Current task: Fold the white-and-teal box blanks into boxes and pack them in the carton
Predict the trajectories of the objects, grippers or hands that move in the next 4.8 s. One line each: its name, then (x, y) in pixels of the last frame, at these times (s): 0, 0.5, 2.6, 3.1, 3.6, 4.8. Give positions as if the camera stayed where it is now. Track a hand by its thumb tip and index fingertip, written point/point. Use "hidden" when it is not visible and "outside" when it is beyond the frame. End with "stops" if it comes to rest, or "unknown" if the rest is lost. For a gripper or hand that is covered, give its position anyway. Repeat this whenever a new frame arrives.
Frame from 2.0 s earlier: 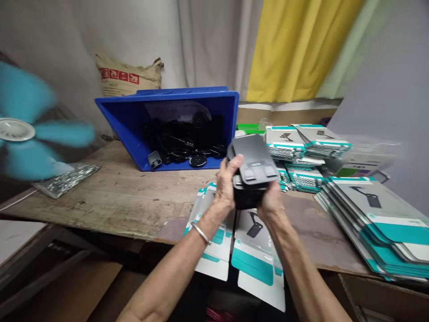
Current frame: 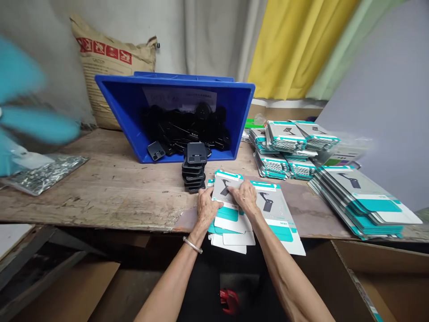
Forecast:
white-and-teal box blank: (228, 200) (230, 202) outside (244, 309) (262, 306) (241, 307)
left hand: (222, 204)/(218, 189) (217, 204)/(216, 198) unknown
right hand: (229, 186)/(241, 184) (223, 185)/(231, 178) (251, 298)/(271, 289) (250, 277)/(260, 275) (263, 261)/(276, 275) (267, 293)/(251, 275)

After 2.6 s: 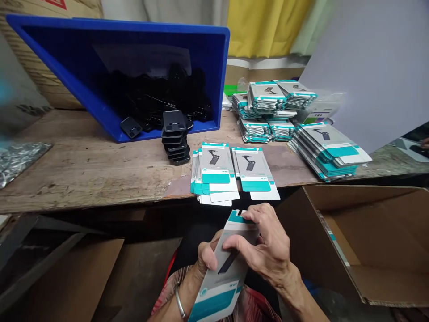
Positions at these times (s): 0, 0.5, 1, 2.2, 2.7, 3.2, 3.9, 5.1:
white-and-teal box blank: (225, 267) (221, 228) (239, 227) (226, 233) (211, 242) (213, 246) (221, 247) (222, 228)
right hand: (228, 229)/(242, 218) (230, 218)/(239, 216) (243, 207)/(253, 216) (246, 229)/(235, 222) (233, 227)/(229, 233) (233, 231)/(229, 230) (241, 240)/(238, 235) (234, 228)/(233, 221)

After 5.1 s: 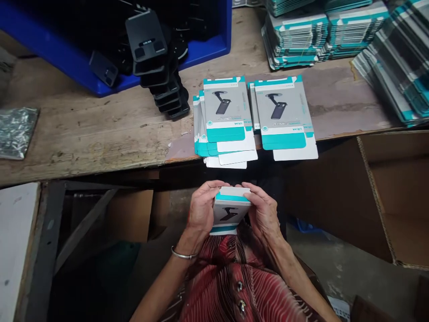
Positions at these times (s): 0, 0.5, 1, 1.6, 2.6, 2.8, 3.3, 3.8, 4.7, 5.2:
white-and-teal box blank: (229, 209) (222, 217) (221, 217) (222, 215) (226, 219) (228, 221) (230, 231) (229, 221) (221, 206) (219, 229)
left hand: (223, 188)/(224, 184) (213, 210)/(220, 198) (209, 203)/(216, 198) (216, 199)/(221, 199) (220, 206)/(219, 211) (222, 207)/(220, 212) (217, 220)/(217, 228) (224, 232)/(223, 213) (206, 223)/(206, 209) (215, 224)/(216, 217)
right hand: (246, 193)/(245, 184) (237, 201)/(234, 195) (235, 199)/(232, 192) (236, 199)/(230, 197) (230, 205)/(234, 204) (233, 207)/(237, 205) (237, 217)/(237, 225) (255, 202)/(229, 202) (258, 200)/(261, 204) (229, 223)/(230, 231)

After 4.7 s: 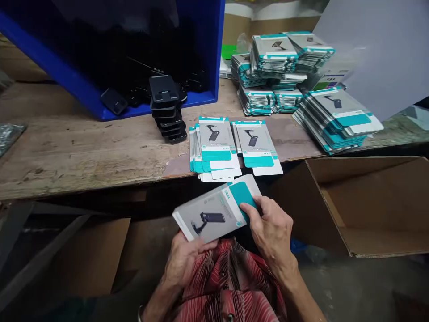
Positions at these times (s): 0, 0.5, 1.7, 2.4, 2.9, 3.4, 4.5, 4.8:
white-and-teal box blank: (216, 213) (215, 234) (218, 220) (213, 216) (214, 218) (215, 221) (225, 222) (213, 219)
left hand: (202, 232)/(200, 222) (210, 231)/(211, 224) (215, 220)/(213, 229) (214, 207)/(212, 217) unknown
right hand: (245, 201)/(248, 206) (224, 226)/(224, 235) (222, 222)/(220, 227) (222, 205)/(225, 216) (137, 85)/(156, 81) unknown

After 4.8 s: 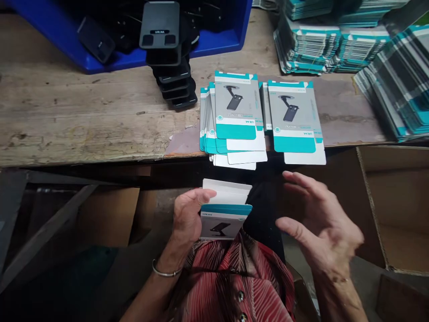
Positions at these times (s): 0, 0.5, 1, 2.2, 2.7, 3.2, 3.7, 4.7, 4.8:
white-and-teal box blank: (224, 213) (233, 214) (235, 215) (237, 218) (243, 224) (245, 243) (249, 239) (256, 236) (255, 236)
left hand: (212, 192)/(213, 193) (225, 192)/(226, 193) (226, 196)/(228, 192) (239, 204)/(236, 208) (234, 222)/(234, 226) (236, 229)/(232, 220) (236, 228)/(239, 237) (247, 233)/(262, 232) (245, 229)/(261, 221)
right hand: (261, 214)/(273, 178) (250, 196)/(252, 189) (253, 196)/(256, 186) unknown

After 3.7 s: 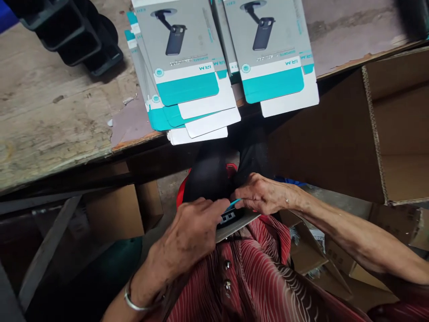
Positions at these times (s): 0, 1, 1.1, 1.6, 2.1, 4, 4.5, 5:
white-and-teal box blank: (235, 220) (245, 214) (242, 214) (226, 217) (215, 194) (207, 198) (315, 128) outside
left hand: (219, 211)/(224, 219) (232, 214)/(250, 208) (229, 211)/(246, 197) (216, 214)/(215, 211) (199, 180)/(193, 172) (199, 185)/(198, 188) (174, 179)/(190, 145) (189, 51)/(160, 20)
right hand: (239, 207)/(246, 213) (241, 202)/(241, 207) (241, 201)/(244, 206) (234, 204)/(236, 208) (240, 192)/(244, 173) (221, 177)/(217, 185) (324, 139)/(336, 102) outside/(328, 20)

